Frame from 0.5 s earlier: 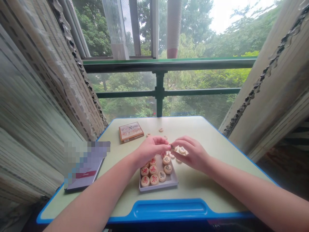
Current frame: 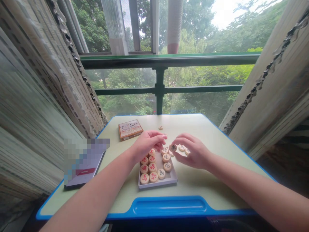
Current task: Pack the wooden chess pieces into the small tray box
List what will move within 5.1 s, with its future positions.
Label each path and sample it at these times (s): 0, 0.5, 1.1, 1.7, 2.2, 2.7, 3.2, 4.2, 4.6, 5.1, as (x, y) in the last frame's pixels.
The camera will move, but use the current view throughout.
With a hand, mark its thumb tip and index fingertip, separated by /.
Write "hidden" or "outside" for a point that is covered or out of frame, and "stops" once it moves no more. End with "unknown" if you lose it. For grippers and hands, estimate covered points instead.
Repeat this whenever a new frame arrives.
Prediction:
round wooden chess piece with black character: (173, 148) (166, 166) stops
round wooden chess piece with black character: (152, 144) (152, 144) (152, 144) (152, 145) (152, 142) (164, 143) (171, 145) (170, 149) (170, 155) (170, 174)
left hand: (167, 137)/(167, 139) (152, 131)/(153, 130) (148, 134)/(152, 134) (154, 143)/(153, 143) (156, 142)/(153, 139) (167, 143)/(167, 138) (170, 146)/(171, 147) (170, 151)/(169, 154) (170, 151)/(168, 154) (156, 128)/(153, 134)
right hand: (174, 151)/(172, 146) (171, 168)/(167, 163) (170, 167)/(166, 166) (170, 167)/(167, 167) (171, 156)/(169, 159) (170, 151)/(169, 143) (173, 150)/(171, 144) (171, 154)/(173, 148) (173, 158)/(171, 153) (174, 179)/(172, 170)

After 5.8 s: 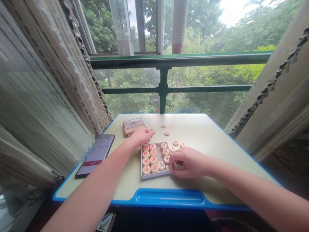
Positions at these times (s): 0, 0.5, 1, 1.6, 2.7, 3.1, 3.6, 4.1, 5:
round wooden chess piece with black character: (168, 168) (166, 165) (165, 159) hidden (165, 158) hidden hidden hidden hidden
round wooden chess piece with black horse character: (162, 166) (162, 166) (162, 166) (159, 151) (165, 155) stops
small white tray box: (158, 160) (156, 157) (156, 151) stops
left hand: (158, 133)/(152, 138) (157, 122)/(159, 133) (150, 123)/(151, 131) (149, 122)/(151, 130) (152, 122)/(151, 131) (152, 123)/(151, 131) (152, 125)/(152, 131) (151, 122)/(151, 130) (151, 122)/(151, 129)
right hand: (175, 171)/(174, 170) (171, 168)/(173, 169) (167, 157)/(168, 159) (161, 157)/(159, 155) (169, 157)/(168, 155) (165, 149)/(162, 151) (170, 150)/(164, 152) (169, 150)/(163, 151) (170, 154)/(165, 157)

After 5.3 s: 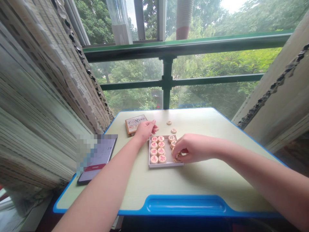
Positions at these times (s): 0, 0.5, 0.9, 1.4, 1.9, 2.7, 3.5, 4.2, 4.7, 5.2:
round wooden chess piece: hidden hidden hidden hidden (193, 144) (192, 141) (171, 139) (169, 140) stops
right hand: (183, 156)/(176, 161) (180, 159)/(175, 164) (182, 162)/(180, 165) (179, 137)/(175, 137) (186, 126)/(185, 128) (197, 145)/(193, 142) (168, 142)/(169, 139) (168, 144)/(168, 139) (169, 145)/(173, 148) (171, 136)/(170, 138)

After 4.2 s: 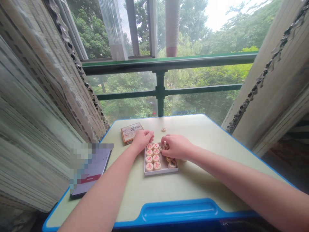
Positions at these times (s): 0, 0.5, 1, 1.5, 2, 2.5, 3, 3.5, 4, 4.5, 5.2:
round wooden chess piece: (168, 138) (168, 138) (168, 138) (168, 138) (167, 135) (163, 145) stops
right hand: (163, 150)/(163, 145) (164, 151)/(168, 155) (165, 143)/(164, 145) (168, 136)/(166, 134) (167, 135)/(166, 135) (163, 145)/(160, 146) (164, 149)/(160, 146) (160, 147)/(161, 143) (160, 147)/(161, 146) stops

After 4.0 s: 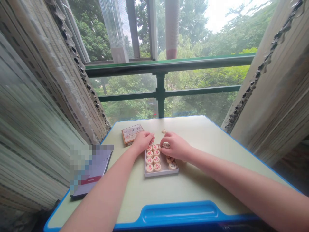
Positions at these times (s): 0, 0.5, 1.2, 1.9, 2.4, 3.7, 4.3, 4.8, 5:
left hand: (155, 134)/(154, 139) (155, 134)/(155, 139) (154, 134)/(155, 140) (154, 135)/(154, 140) (153, 142)/(157, 141) (155, 144)/(156, 143) (153, 144)/(156, 142) (147, 147)/(156, 142) (147, 146)/(156, 142)
right hand: (160, 148)/(161, 147) (160, 148)/(161, 146) (161, 148)/(161, 147) (160, 148)/(162, 146) (162, 147)/(162, 147) (166, 140)/(165, 143) stops

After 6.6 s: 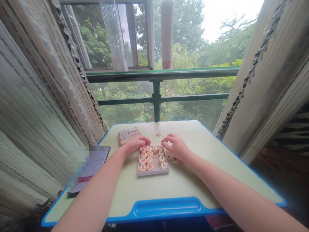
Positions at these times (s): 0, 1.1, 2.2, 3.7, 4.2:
round wooden chess piece: hidden (168, 150) (157, 156) stops
right hand: (163, 142)/(162, 143) (169, 147)/(171, 148) (159, 156)/(156, 158) (156, 158)/(158, 160) (176, 155)/(179, 155)

